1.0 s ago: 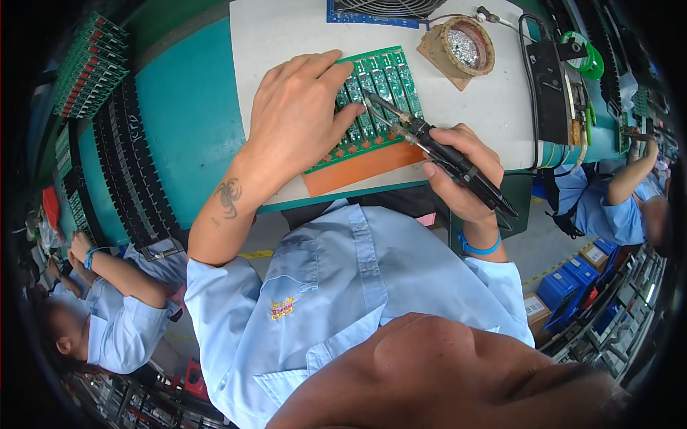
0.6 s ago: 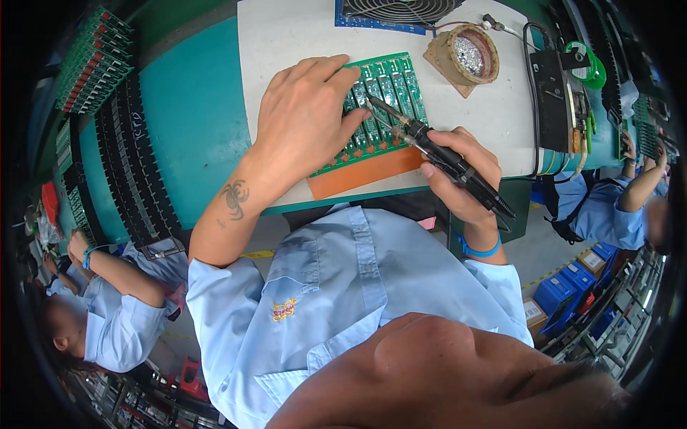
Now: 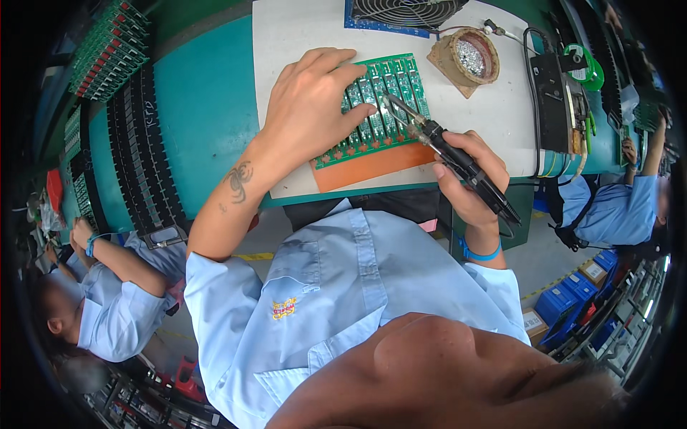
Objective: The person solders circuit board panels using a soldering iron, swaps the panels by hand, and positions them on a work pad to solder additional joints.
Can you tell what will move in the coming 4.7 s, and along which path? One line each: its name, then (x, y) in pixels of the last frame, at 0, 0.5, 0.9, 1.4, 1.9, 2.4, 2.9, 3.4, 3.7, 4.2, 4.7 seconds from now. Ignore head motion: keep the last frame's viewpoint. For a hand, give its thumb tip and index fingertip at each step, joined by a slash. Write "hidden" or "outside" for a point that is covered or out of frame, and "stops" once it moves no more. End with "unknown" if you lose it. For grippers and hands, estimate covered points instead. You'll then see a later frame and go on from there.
black soldering iron with solder feeder: (455, 159) (450, 156) (474, 159) (457, 163) (442, 157) (449, 159) (449, 165) (435, 158) (438, 158) (443, 167) (427, 161)
right hand: (435, 176)/(440, 140) (429, 169)/(432, 135) (452, 170)/(466, 135) (439, 177)/(451, 138) (425, 172)/(426, 136) (426, 173)/(429, 136) (428, 182)/(433, 143) (418, 175)/(419, 137) (419, 175)/(422, 140) (425, 184)/(426, 146) (409, 177)/(408, 142)

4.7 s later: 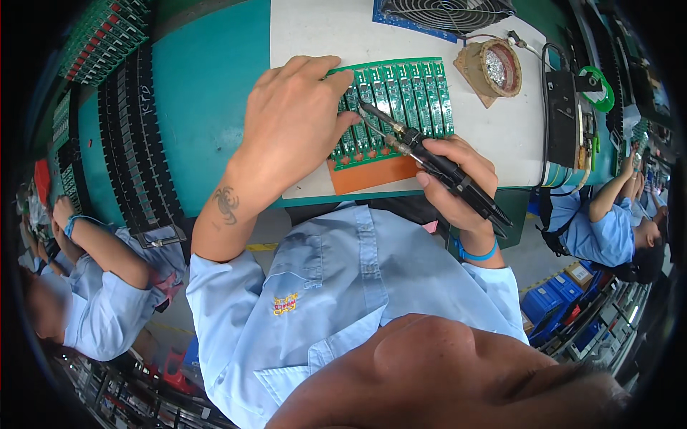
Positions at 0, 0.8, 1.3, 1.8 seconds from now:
black soldering iron with solder feeder: (438, 165) (525, 144) (447, 165) (448, 164)
left hand: (338, 113)/(340, 82) (338, 108)/(339, 79) (352, 105)/(359, 70) (354, 106)/(358, 72)
right hand: (418, 180)/(421, 145) (498, 148)/(526, 127) (426, 178)/(435, 142) (430, 178)/(438, 143)

